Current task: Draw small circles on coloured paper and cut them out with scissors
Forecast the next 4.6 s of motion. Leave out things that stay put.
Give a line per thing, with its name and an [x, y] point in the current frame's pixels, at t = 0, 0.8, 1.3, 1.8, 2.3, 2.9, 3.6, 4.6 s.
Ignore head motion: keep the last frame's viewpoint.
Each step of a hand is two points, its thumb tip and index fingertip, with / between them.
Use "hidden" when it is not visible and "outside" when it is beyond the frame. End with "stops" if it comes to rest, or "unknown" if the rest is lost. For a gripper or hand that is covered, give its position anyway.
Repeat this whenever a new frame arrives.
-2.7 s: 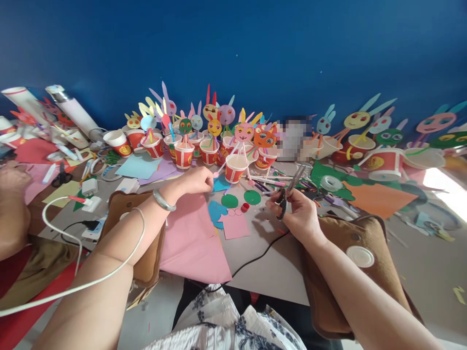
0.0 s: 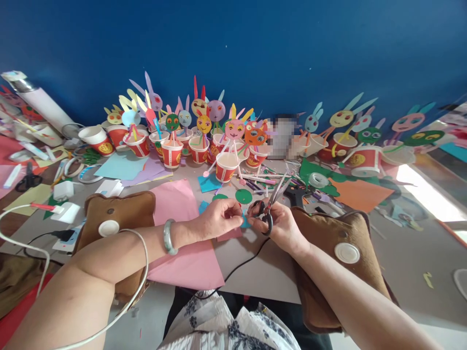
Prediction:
black-handled scissors: [269, 206] [272, 199] [254, 214] [251, 215] [249, 214] [250, 213] [263, 211] [260, 222]
small piece of blue paper: [244, 223] [242, 199] [228, 181] [231, 189] [231, 191] [232, 191] [245, 217] [243, 218]
left hand: [242, 220]/[238, 219] [245, 206]/[237, 207] [225, 179]/[225, 184] [230, 190]/[228, 195] [230, 193]/[228, 197] [230, 193]/[229, 196] [246, 215]/[243, 224] [250, 219]/[240, 229]
right hand: [247, 222]/[254, 214] [252, 213]/[258, 209] [242, 222]/[256, 223] [242, 227]/[256, 230] [241, 229]/[256, 231] [242, 225]/[259, 230] [249, 219]/[253, 220] [249, 222]/[252, 224]

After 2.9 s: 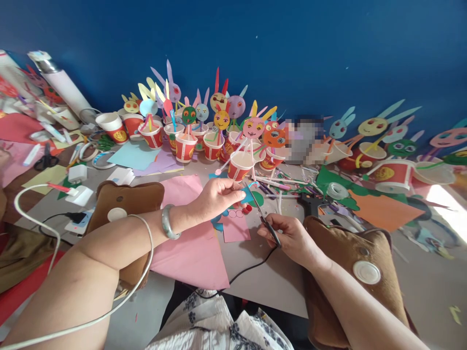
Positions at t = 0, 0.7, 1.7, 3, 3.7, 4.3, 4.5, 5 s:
black-handled scissors: [263, 218] [277, 217] [273, 228] [282, 216] stops
small piece of blue paper: [247, 193] [257, 221] [255, 222] [254, 220] [255, 223] [255, 225] [254, 220] [257, 222]
left hand: [245, 194]/[243, 198] [260, 220]/[254, 228] [264, 225]/[251, 232] [258, 218]/[248, 226] [253, 222]/[247, 228] [256, 223]/[249, 228] [259, 210]/[250, 224] [259, 222]/[252, 221]
right hand: [254, 230]/[271, 237] [262, 223]/[265, 225] [261, 226]/[264, 230] [262, 222]/[261, 218] [262, 224]/[263, 221] [259, 228]/[263, 224] stops

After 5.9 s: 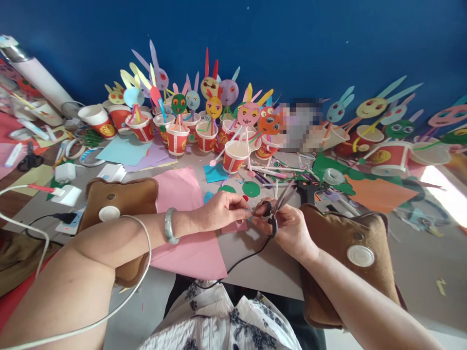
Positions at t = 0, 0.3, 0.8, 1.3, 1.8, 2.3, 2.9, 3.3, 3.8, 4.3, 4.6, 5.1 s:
left hand: [252, 214]/[248, 217] [250, 210]/[248, 214] [246, 198]/[247, 209] [254, 212]/[245, 213] [252, 216]/[248, 212] [251, 214]/[247, 214] [252, 215]/[247, 213] [251, 214]/[246, 215] [251, 220]/[245, 219] [242, 218]/[241, 221] [240, 211]/[242, 213] [245, 212]/[244, 216]
right hand: [252, 221]/[258, 217] [255, 217]/[258, 214] [258, 213]/[262, 208] [254, 218]/[260, 211] [255, 213]/[260, 209] [256, 213]/[260, 209] [253, 216]/[258, 211] stops

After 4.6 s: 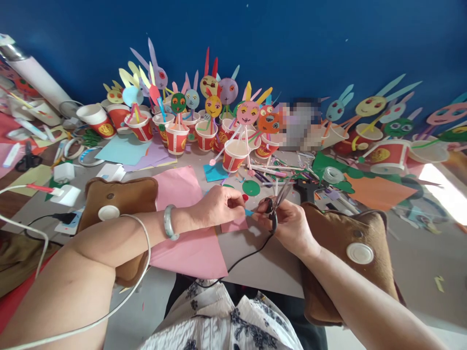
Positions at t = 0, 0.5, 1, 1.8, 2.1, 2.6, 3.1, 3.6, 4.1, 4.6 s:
black-handled scissors: [274, 206] [274, 205] [275, 203] [269, 209] [268, 210] [282, 197] [281, 197] [259, 208] [256, 213] [256, 212]
small piece of blue paper: [248, 213] [249, 212] [249, 214] [248, 218] [247, 219] [250, 207] [250, 205] [236, 173] stops
left hand: [240, 210]/[242, 212] [245, 211]/[244, 214] [244, 212]/[243, 216] [245, 220]/[245, 220] [243, 220]/[243, 222] [250, 214]/[247, 209] [259, 208]/[245, 208] [236, 173]/[233, 180] stops
right hand: [256, 214]/[260, 214] [253, 216]/[258, 212] [255, 213]/[258, 211] [249, 220]/[256, 216] [248, 222]/[256, 218] [256, 209]/[263, 206] [255, 209]/[261, 207] [271, 239]/[246, 238] [269, 240]/[242, 240] [268, 240]/[242, 240]

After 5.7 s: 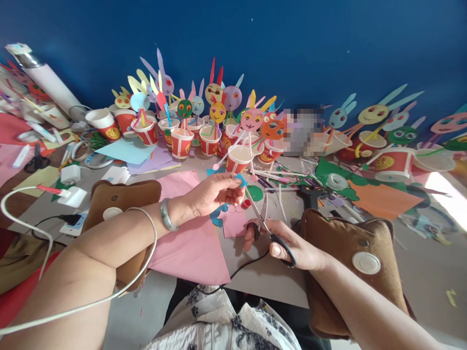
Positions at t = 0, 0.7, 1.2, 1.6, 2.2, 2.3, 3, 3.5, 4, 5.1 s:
black-handled scissors: [262, 221] [262, 221] [273, 215] [288, 211] [290, 213] [291, 210] [286, 208] [279, 209] [264, 225] [262, 225]
small piece of blue paper: [241, 180] [241, 180] [246, 190] [256, 217] [258, 216] [254, 212] [257, 214] [251, 198] [241, 181] [242, 183]
left hand: [243, 180]/[239, 187] [242, 179]/[236, 187] [246, 190]/[239, 199] [255, 220]/[252, 223] [255, 218]/[252, 220] [251, 212]/[248, 216] [250, 218]/[253, 209] [255, 198]/[246, 202] [240, 180]/[236, 186] [243, 182]/[239, 189]
right hand: [273, 252]/[246, 246] [274, 254]/[247, 246] [270, 241]/[257, 233] [256, 225]/[265, 218] [257, 224]/[266, 219] [259, 221]/[267, 218] [257, 222]/[266, 215] [271, 230]/[259, 223] [278, 256]/[248, 255] [277, 254]/[249, 256]

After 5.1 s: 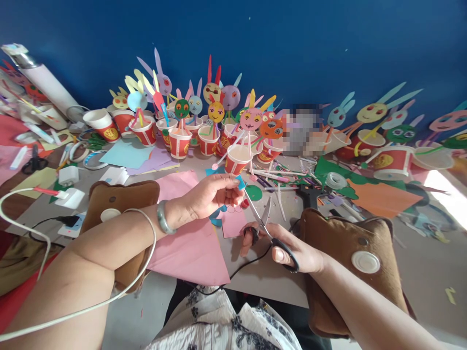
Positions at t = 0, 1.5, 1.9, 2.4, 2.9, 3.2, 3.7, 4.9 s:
small piece of blue paper: [241, 183] [246, 189] [247, 195] [237, 198] [241, 191] [243, 188] [247, 195] [245, 193]
left hand: [241, 182]/[238, 189] [250, 189]/[242, 196] [252, 198]/[242, 199] [240, 204]/[235, 204] [247, 194]/[239, 195] [252, 194]/[239, 197] [256, 200]/[242, 205] [252, 199]/[241, 203]
right hand: [276, 254]/[248, 257] [279, 248]/[245, 248] [287, 248]/[255, 256] [284, 249]/[264, 263] [277, 243]/[265, 254] [278, 243]/[264, 253] [285, 245]/[258, 255] [278, 236]/[267, 257]

